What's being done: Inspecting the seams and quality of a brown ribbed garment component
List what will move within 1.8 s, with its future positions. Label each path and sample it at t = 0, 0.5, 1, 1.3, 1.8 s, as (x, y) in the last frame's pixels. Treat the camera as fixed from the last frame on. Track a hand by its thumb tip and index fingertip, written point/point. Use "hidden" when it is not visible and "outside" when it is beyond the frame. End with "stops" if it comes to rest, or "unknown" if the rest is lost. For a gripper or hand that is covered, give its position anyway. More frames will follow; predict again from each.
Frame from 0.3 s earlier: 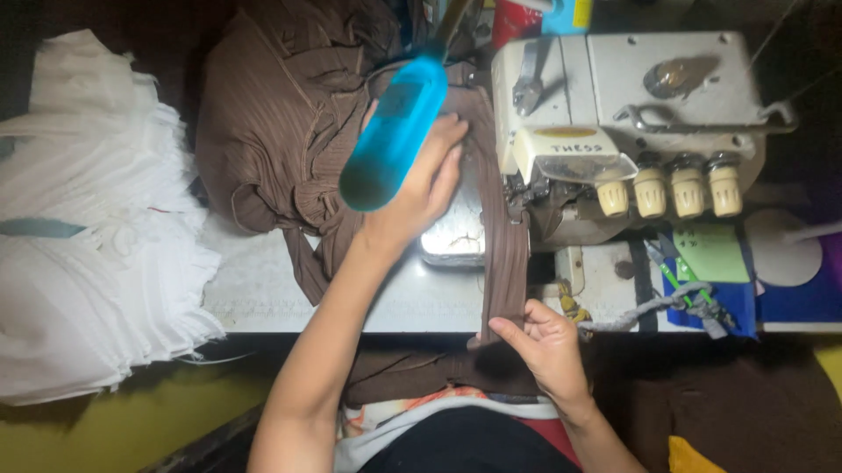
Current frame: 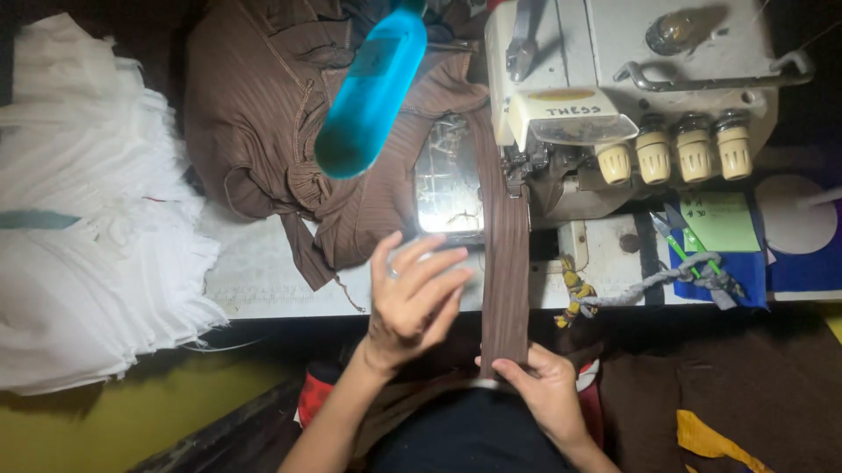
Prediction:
brown ribbed garment piece: (505, 269) (507, 278) (509, 244) (514, 244) (511, 233)
left hand: (461, 281)/(469, 272) (498, 276)/(507, 252) (504, 238)/(500, 168) (501, 215)/(503, 175) (513, 266)/(505, 213)
right hand: (495, 360)/(488, 351) (501, 380)/(503, 390) (508, 332)/(516, 346) (509, 307)/(515, 324) (524, 293)/(539, 279)

